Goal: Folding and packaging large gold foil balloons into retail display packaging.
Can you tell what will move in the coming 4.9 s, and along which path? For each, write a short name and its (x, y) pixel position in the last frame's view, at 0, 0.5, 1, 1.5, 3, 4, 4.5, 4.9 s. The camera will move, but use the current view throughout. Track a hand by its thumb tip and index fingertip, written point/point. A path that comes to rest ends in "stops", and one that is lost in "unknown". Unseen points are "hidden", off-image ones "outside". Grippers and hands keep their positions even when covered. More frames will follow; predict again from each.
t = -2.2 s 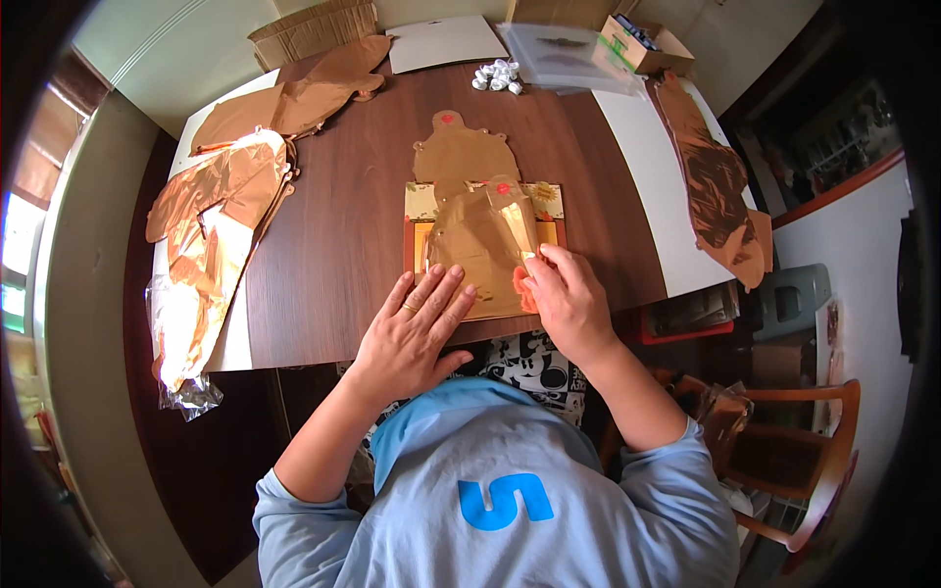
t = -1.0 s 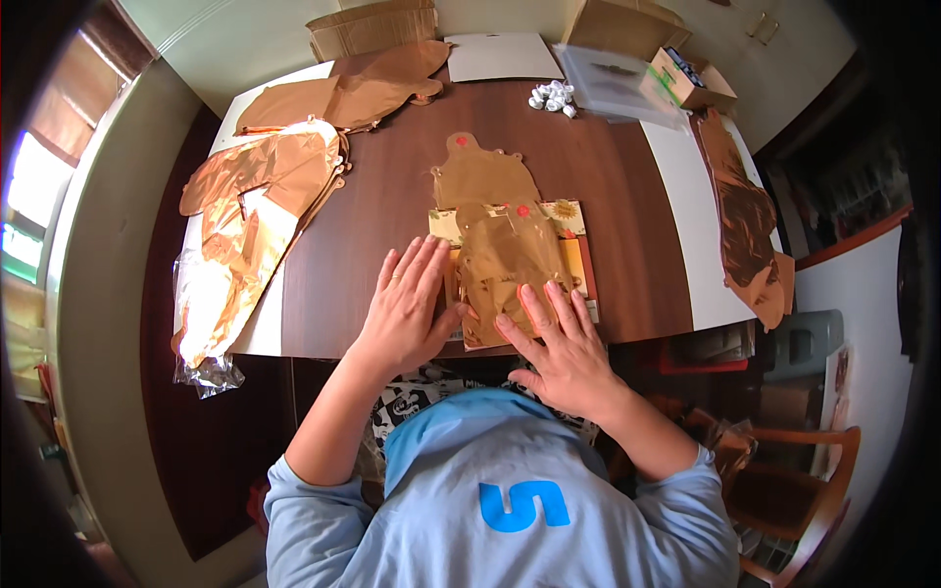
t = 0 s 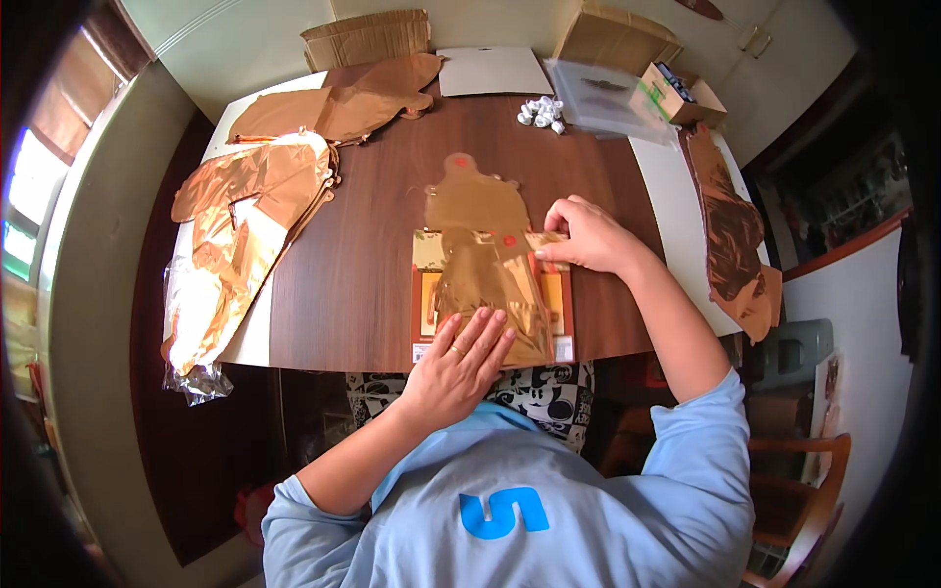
folded gold foil balloons: (485, 268) (489, 289) (484, 275) (467, 266) (471, 283) (476, 277) stops
FALL printed packaging card: (553, 291) (550, 190) (602, 214) stops
left hand: (491, 377)/(508, 328) (475, 378)/(501, 345) (471, 378)/(493, 342) (474, 371)/(490, 335) (468, 388)/(458, 330) (488, 386)/(515, 349) (494, 377)/(518, 339) (479, 380)/(497, 353)
right hand: (543, 248)/(552, 222) (616, 175)/(612, 174) (608, 311)/(610, 287) (515, 384)/(522, 326) (527, 382)/(521, 378) (526, 369)/(521, 374) (534, 357)/(540, 345) (538, 354)/(544, 344)

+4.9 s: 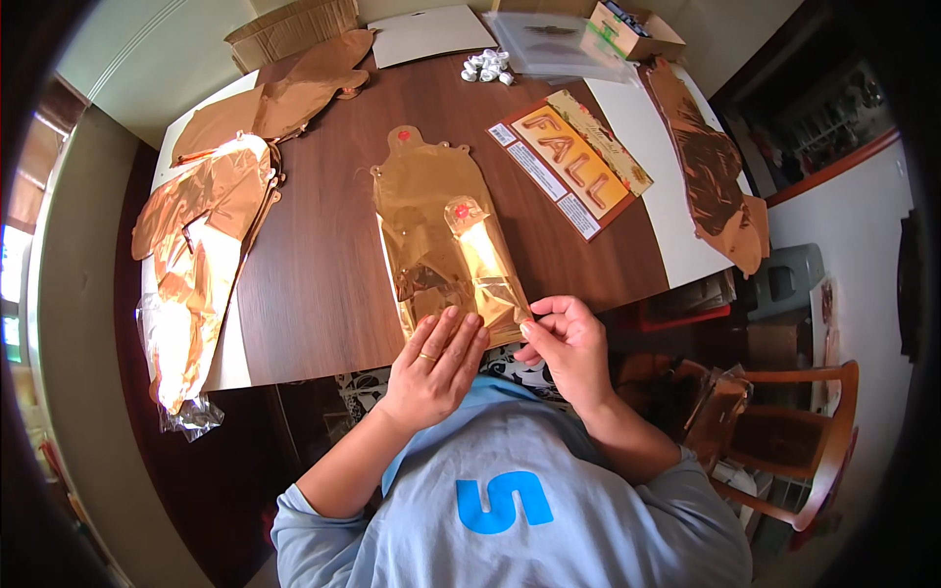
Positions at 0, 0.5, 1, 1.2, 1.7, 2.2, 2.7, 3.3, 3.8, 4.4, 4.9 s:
folded gold foil balloons: (444, 247) (461, 232) (457, 232) (453, 235) (451, 235) (447, 236) (442, 240) (441, 244) (464, 216) (463, 252) (429, 240)
left hand: (468, 359)/(482, 327) (452, 351)/(470, 331) (442, 356)/(466, 336) (443, 358)/(465, 336) (446, 367)/(454, 338) (518, 357)/(523, 314) (490, 287)/(501, 222) (434, 358)/(454, 311) (475, 367)/(450, 318) (474, 358)/(488, 330) (415, 336)/(420, 314)
right hand: (525, 322)/(531, 310) (537, 306)/(543, 294) (534, 308)/(542, 296) (534, 314)/(540, 300) (477, 388)/(464, 327) (469, 380)/(472, 317) (468, 389)/(458, 334) (487, 355)/(470, 323) (564, 283)/(546, 274) (545, 301)/(514, 299) (581, 217)/(593, 208)

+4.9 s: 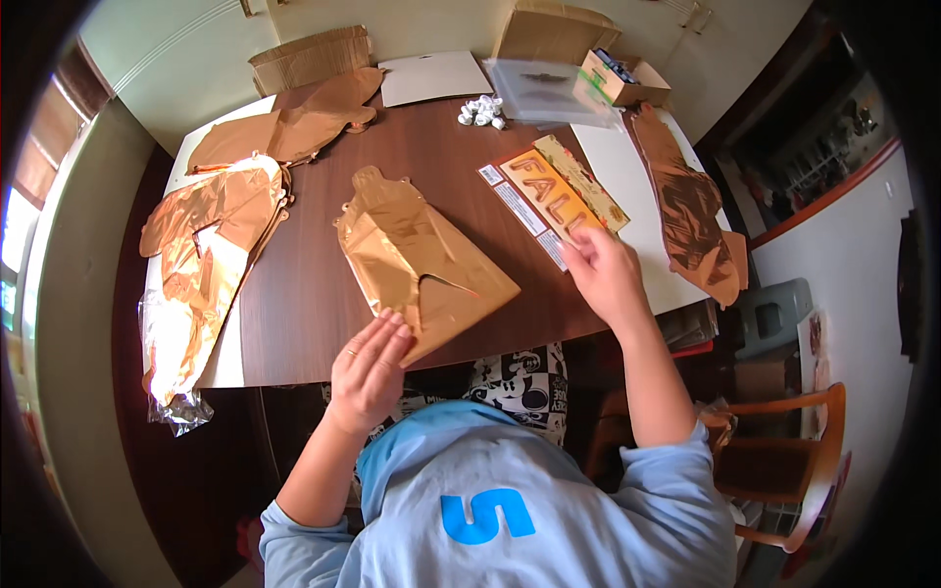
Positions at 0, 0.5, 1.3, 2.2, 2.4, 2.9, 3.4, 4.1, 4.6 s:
folded gold foil balloons: (418, 265) (385, 241) (439, 286) (454, 283) (451, 280) (451, 308) (434, 359) (466, 377) (468, 386)
FALL printed packaging card: (554, 197) (584, 281) (481, 345) (481, 345) (481, 345) (475, 359) (452, 418) (470, 430) (474, 435)
left hand: (399, 350)/(405, 329) (341, 317)/(352, 291) (426, 379)/(440, 358) (423, 376)/(404, 326) (447, 375)/(440, 325) (436, 402)/(420, 352) (395, 402)/(321, 350) (425, 413)/(392, 343) (418, 402)/(394, 334)
right hand: (556, 251)/(569, 244) (610, 346)/(610, 339) (513, 409)/(524, 406) (473, 398)/(452, 349) (500, 373)/(506, 335) (545, 371)/(529, 359) (540, 441)/(512, 430) (514, 377)/(507, 350) (522, 361)/(519, 350)

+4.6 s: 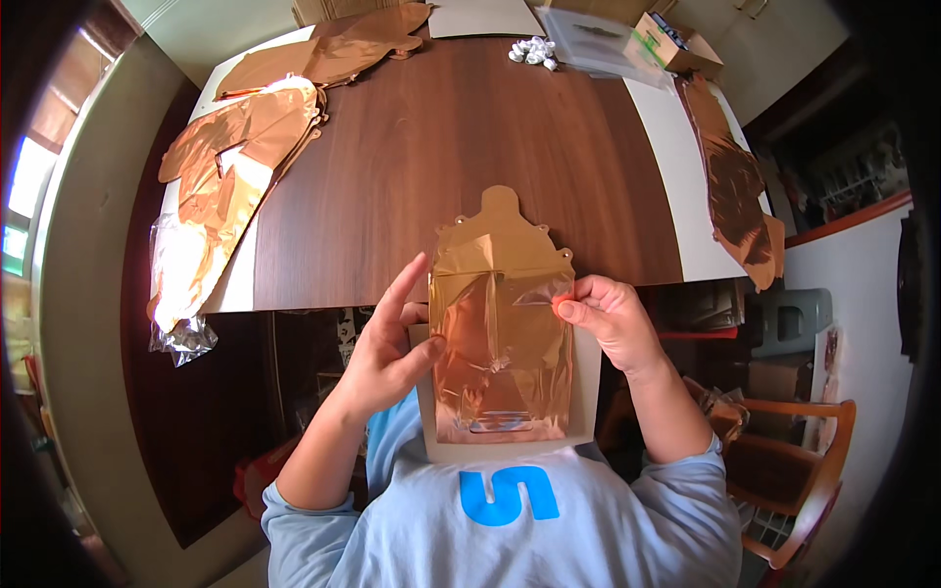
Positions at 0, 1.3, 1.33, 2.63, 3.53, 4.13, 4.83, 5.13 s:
folded gold foil balloons: (500, 326) (517, 404) (517, 404) (511, 277) (513, 276) (507, 279) (512, 280) (515, 288)
FALL printed packaging card: (506, 379) (527, 418) (526, 419) (516, 278) stops
left hand: (442, 339)/(425, 261) (457, 374)/(456, 355) (458, 376)/(456, 356) (512, 271)/(512, 216) (515, 266)/(512, 208) (544, 234)/(546, 194) (551, 222)/(541, 192) (547, 251)/(552, 193)
right hand: (560, 307)/(557, 295) (588, 370)/(574, 342) (588, 372)/(574, 345) (583, 248)/(603, 240) (561, 322)/(564, 334) (560, 319)/(566, 326) (565, 320)/(572, 328) (569, 316)/(587, 318)

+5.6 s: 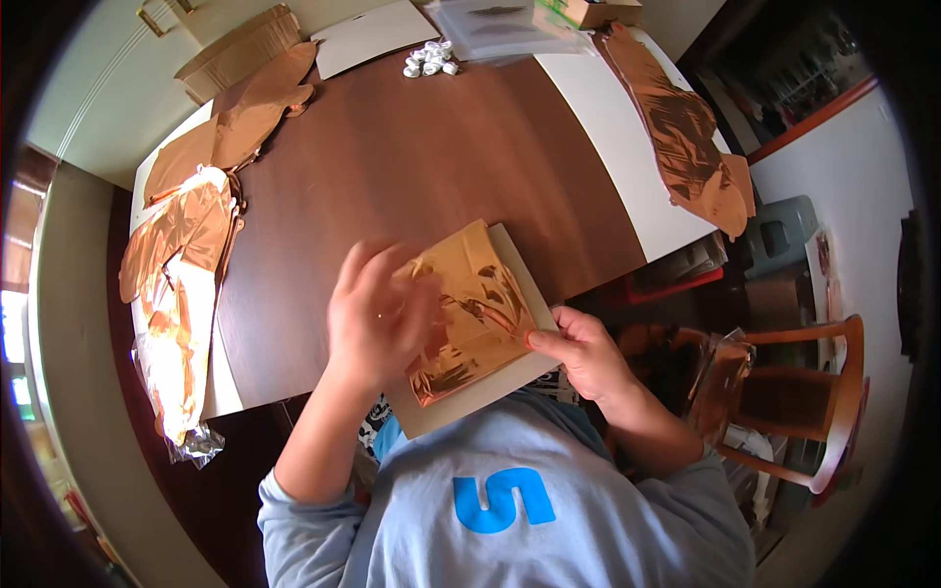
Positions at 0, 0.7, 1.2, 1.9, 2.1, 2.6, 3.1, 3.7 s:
folded gold foil balloons: (462, 312) (441, 298) (440, 293) (430, 293) (428, 294) (435, 289) (433, 287) (445, 296)
FALL printed packaging card: (465, 329) (444, 317) stops
left hand: (423, 283)/(413, 253) (391, 330)/(373, 293) (390, 340)/(350, 280) (383, 328)/(345, 282) (394, 332)/(342, 273) (392, 333)/(338, 268) (401, 343)/(403, 316) (404, 339)/(405, 321)
right hand: (529, 333)/(530, 332) (518, 327)/(519, 319) (515, 329)/(519, 278) (439, 351)/(436, 275) (444, 349)/(442, 275) (419, 357)/(421, 277) (415, 351)/(420, 277) (534, 318)/(532, 323)

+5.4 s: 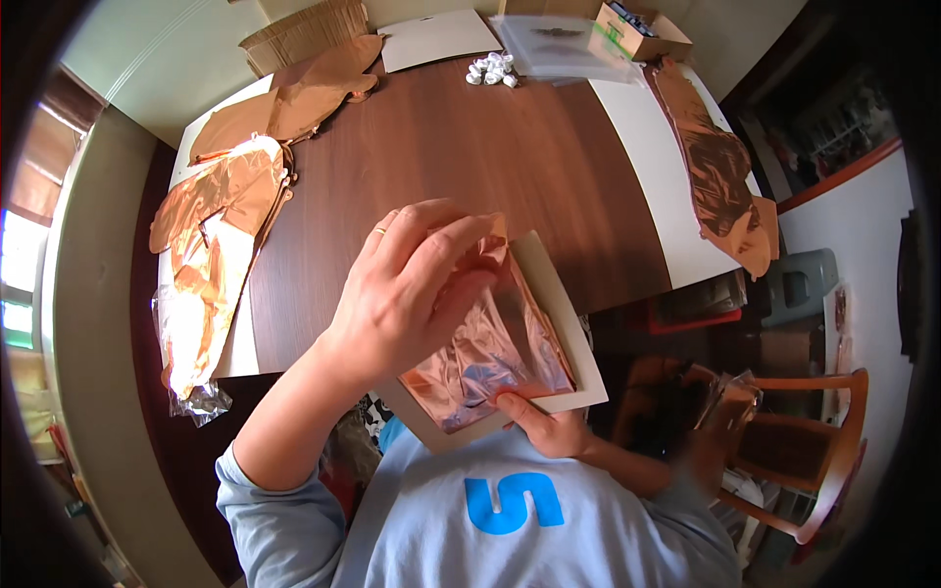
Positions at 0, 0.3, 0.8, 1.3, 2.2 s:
folded gold foil balloons: (479, 341) (455, 369) (454, 345) (484, 352) (478, 307)
FALL printed packaging card: (488, 350) (464, 376) (471, 366) (488, 360) (478, 322)
left hand: (474, 275)/(488, 237) (458, 309)/(471, 290) (431, 238)/(435, 210) (461, 303)/(456, 280) (464, 248)/(440, 243)
right hand: (502, 402)/(491, 391) (496, 419)/(490, 405) (504, 415)/(495, 407) (509, 411)/(502, 391) (496, 348)/(486, 337)

